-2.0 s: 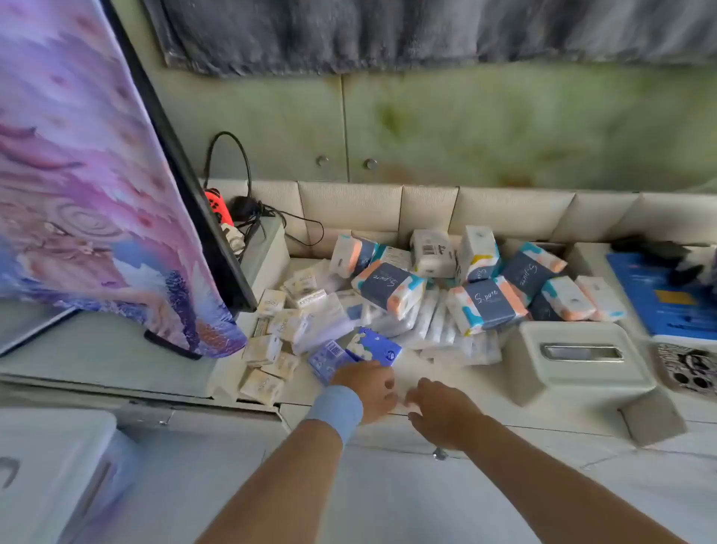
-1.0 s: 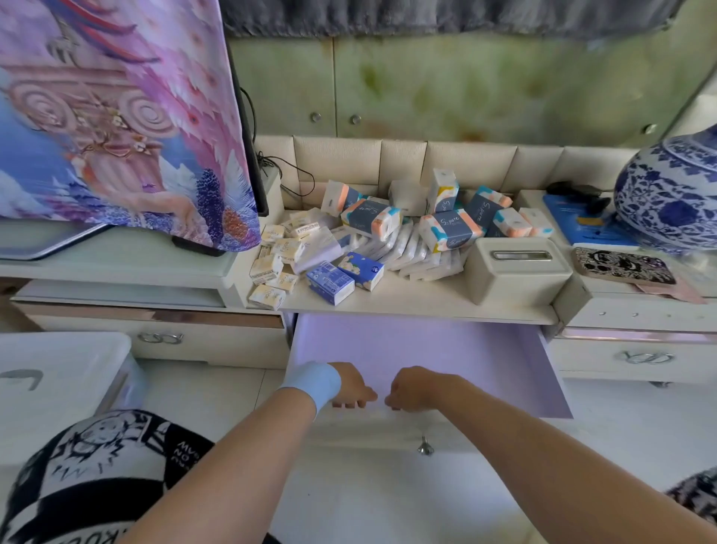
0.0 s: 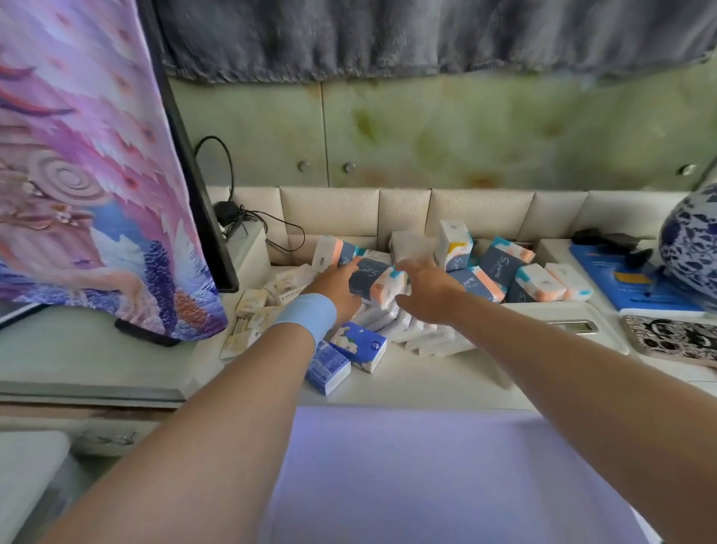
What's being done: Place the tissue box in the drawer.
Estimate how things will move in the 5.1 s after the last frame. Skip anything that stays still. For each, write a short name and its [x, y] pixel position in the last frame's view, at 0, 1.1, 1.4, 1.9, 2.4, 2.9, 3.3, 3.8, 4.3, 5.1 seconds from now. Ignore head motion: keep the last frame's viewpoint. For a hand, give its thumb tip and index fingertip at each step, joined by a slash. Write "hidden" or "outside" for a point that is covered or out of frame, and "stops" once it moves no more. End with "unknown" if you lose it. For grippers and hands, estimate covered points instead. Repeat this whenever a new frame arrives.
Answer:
navy and peach Sipure tissue pack: [375, 282] [376, 287] [348, 296] stops
navy and peach Sipure tissue pack: [478, 285] [483, 290] [458, 289] [443, 284] [388, 273] [368, 337] [345, 467] [350, 478] [361, 464] [367, 471]
navy and peach Sipure tissue pack: [453, 245] [453, 245] [453, 245] [453, 245] [449, 239] [433, 300] [418, 472] [412, 485] [422, 479] [428, 490]
left hand: [358, 295]/[361, 259] [390, 293]/[376, 273] [443, 288]/[434, 265] [441, 298]/[426, 252] [380, 297]/[374, 251] [365, 361]/[358, 296] [326, 514]/[332, 433] [327, 531]/[334, 449] [338, 475]/[349, 442] [360, 487]/[351, 458]
right hand: [398, 296]/[397, 265] [435, 275]/[429, 275] [468, 304]/[465, 263] [482, 251]/[490, 241] [453, 252]/[455, 234] [448, 264]/[446, 265] [411, 428]/[426, 444] [425, 448]/[428, 464] [445, 491]/[442, 448] [437, 494]/[426, 435]

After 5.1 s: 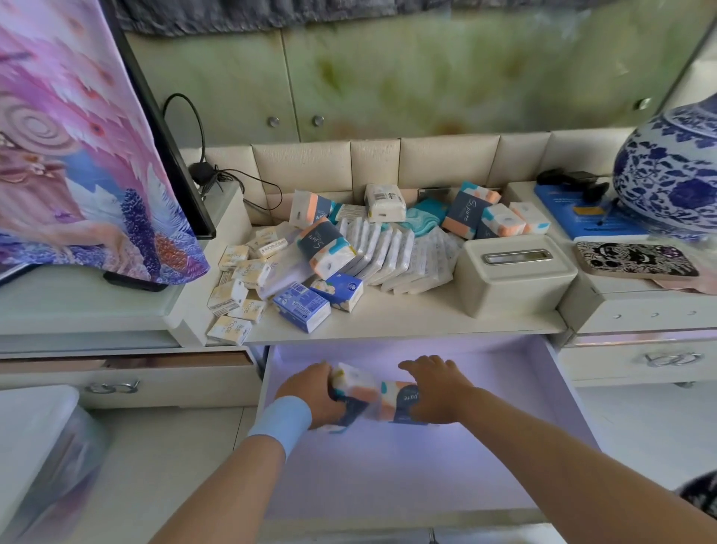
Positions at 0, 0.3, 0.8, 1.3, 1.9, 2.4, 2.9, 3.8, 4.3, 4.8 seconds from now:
navy and peach Sipure tissue pack: [325, 247] [325, 247] [325, 247] [325, 247] [325, 247] [325, 247] [329, 247] [355, 218] [357, 224] [356, 296]
navy and peach Sipure tissue pack: [350, 395] [345, 377] [338, 418] [323, 384] [303, 362] stops
navy and peach Sipure tissue pack: [401, 402] [403, 410] [403, 410] [378, 382] [362, 360] stops
navy and peach Sipure tissue pack: [315, 210] [315, 210] [315, 210] [315, 210] [315, 210] [315, 210] [315, 210] [315, 205] [313, 194] [307, 286]
left hand: [342, 404]/[334, 383] [335, 397]/[331, 362] [315, 432]/[325, 397] [301, 393]/[305, 363] [320, 383]/[313, 372] [328, 341]/[329, 340] [320, 251]/[319, 224] [317, 215]/[310, 192] [309, 210]/[297, 182] [292, 304]/[300, 284]
right hand: [410, 406]/[401, 361] [364, 399]/[364, 363] [385, 405]/[374, 362] [398, 399]/[397, 375] [372, 371]/[395, 362] [397, 356]/[401, 362] [355, 237]/[362, 231] [373, 204]/[367, 204] [371, 212]/[370, 203] [384, 287]/[361, 274]

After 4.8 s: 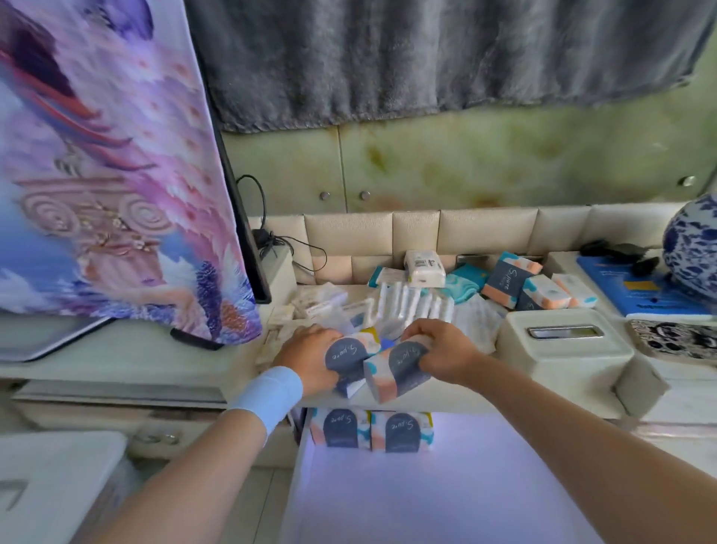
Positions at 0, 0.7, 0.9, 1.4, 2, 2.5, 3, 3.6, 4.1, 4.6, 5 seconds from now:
navy and peach Sipure tissue pack: [399, 368] [434, 486] [419, 473] [404, 462] [404, 457] stops
navy and peach Sipure tissue pack: [351, 354] [362, 497] [356, 479] [344, 468] [347, 455] [352, 460] stops
navy and peach Sipure tissue pack: [511, 279] [511, 279] [511, 279] [511, 279] [511, 279] [511, 279] [511, 279] [511, 280] [504, 285] [480, 294] [453, 304]
navy and peach Sipure tissue pack: [543, 294] [543, 294] [543, 294] [543, 294] [543, 294] [543, 294] [540, 291] [536, 287] [556, 291] [522, 273] [506, 278]
left hand: [336, 373]/[345, 352] [337, 499]/[357, 462] [329, 490]/[344, 450] [333, 472]/[349, 418] [332, 481]/[348, 427] [375, 434]/[368, 404] [451, 297]/[447, 278] [501, 288]/[497, 260] [507, 286]/[486, 251] [477, 299]/[478, 277] [452, 310]/[450, 281]
right hand: [427, 361]/[405, 347] [454, 495]/[443, 456] [435, 493]/[431, 454] [419, 489]/[436, 439] [420, 474]/[430, 443] [438, 433]/[437, 417] [527, 297]/[528, 287] [526, 292]/[537, 263] [548, 275]/[548, 261] [537, 286]/[550, 260] [516, 273]/[521, 233]

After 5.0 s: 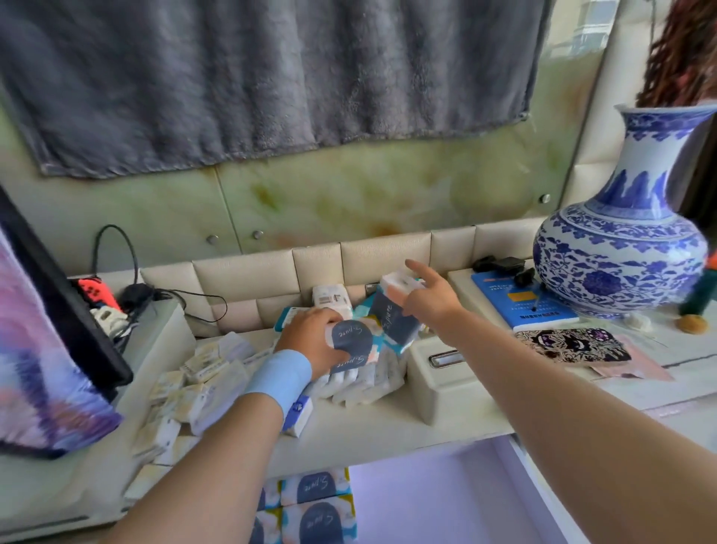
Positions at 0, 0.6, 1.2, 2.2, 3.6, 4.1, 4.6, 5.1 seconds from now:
navy and peach Sipure tissue pack: [353, 342] [342, 511] [411, 522] [395, 512] [380, 475] stops
navy and peach Sipure tissue pack: [395, 311] [406, 454] [473, 504] outside [388, 516] [390, 508] stops
navy and peach Sipure tissue pack: [437, 333] [437, 333] [437, 333] [437, 333] [437, 333] [437, 333] [408, 299] [379, 294]
left hand: [345, 354]/[342, 321] [324, 528]/[334, 479] [391, 529]/[402, 494] outside/[394, 542] [348, 516]/[354, 479] [350, 357]/[353, 335] [359, 320]/[352, 300] [378, 293]/[361, 260]
right hand: [403, 305]/[404, 264] [456, 468]/[429, 442] [453, 485]/[466, 456] outside/[439, 503] [429, 516]/[422, 477] [416, 347]/[416, 340] [412, 302]/[439, 277] [382, 298]/[376, 283]

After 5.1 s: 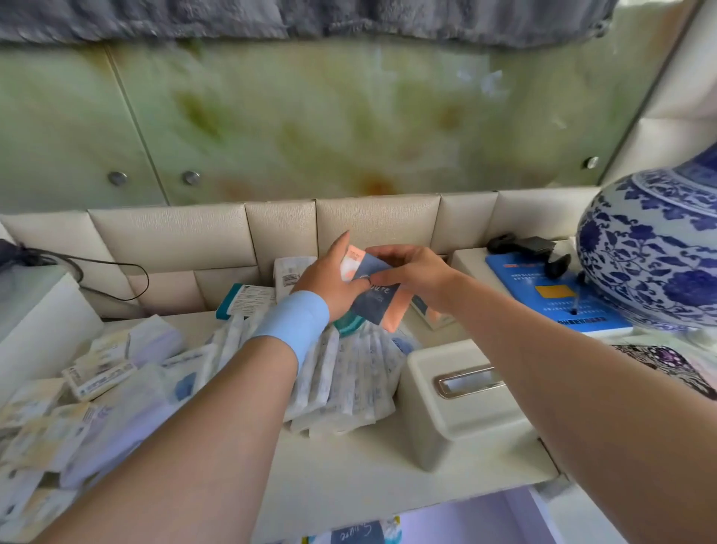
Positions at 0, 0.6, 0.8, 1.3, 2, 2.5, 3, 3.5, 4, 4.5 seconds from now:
navy and peach Sipure tissue pack: [375, 288] [354, 306] [352, 308] [301, 340] outside outside outside outside stops
navy and peach Sipure tissue pack: [431, 311] [421, 289] [418, 284] [375, 293] outside outside outside outside outside outside
left hand: [368, 278]/[346, 228] [340, 304]/[326, 273] [338, 309]/[324, 277] [263, 357]/[270, 306] outside outside outside outside outside outside
right hand: [373, 286]/[365, 262] [422, 316]/[429, 289] [419, 310]/[425, 269] [381, 333]/[393, 249] outside outside outside outside outside outside

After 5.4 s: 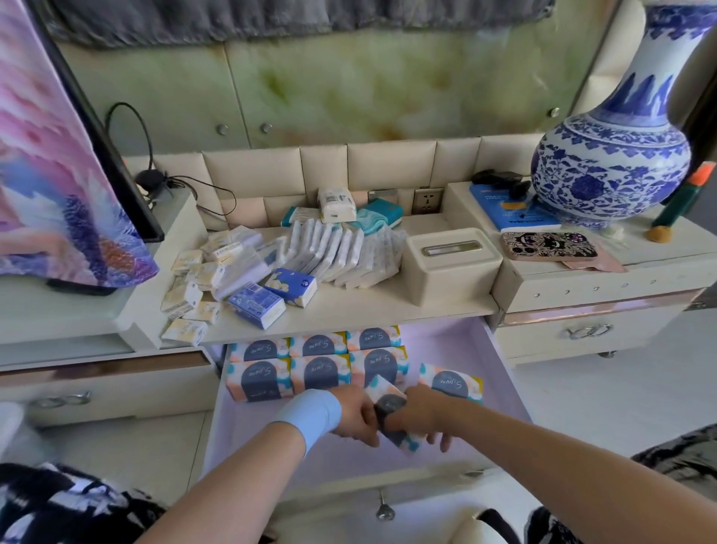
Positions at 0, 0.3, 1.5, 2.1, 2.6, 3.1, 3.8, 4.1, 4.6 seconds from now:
navy and peach Sipure tissue pack: [451, 384] [451, 384] [320, 399] [326, 401] [326, 401] [326, 401] hidden hidden hidden
navy and peach Sipure tissue pack: [393, 413] [379, 426] [270, 407] [263, 411] [263, 411] [263, 411] hidden hidden hidden
white tissue pack with barcode: [336, 204] [336, 204] [336, 204] [336, 204] [336, 204] [336, 204] [331, 199] [301, 198] [271, 222]
left hand: [378, 440]/[368, 432] [375, 427]/[383, 394] [269, 401]/[268, 374] [276, 326]/[270, 328] [290, 245]/[294, 234] [299, 254]/[287, 234] [302, 209]/[297, 202] [294, 187]/[263, 188] [261, 221]/[247, 199]
right hand: [387, 427]/[404, 422] [395, 423]/[392, 397] [341, 398]/[340, 390] [337, 334]/[330, 328] [344, 235]/[338, 227] [329, 235]/[339, 230] [321, 212]/[338, 196] [309, 215]/[312, 184] [322, 227]/[316, 209]

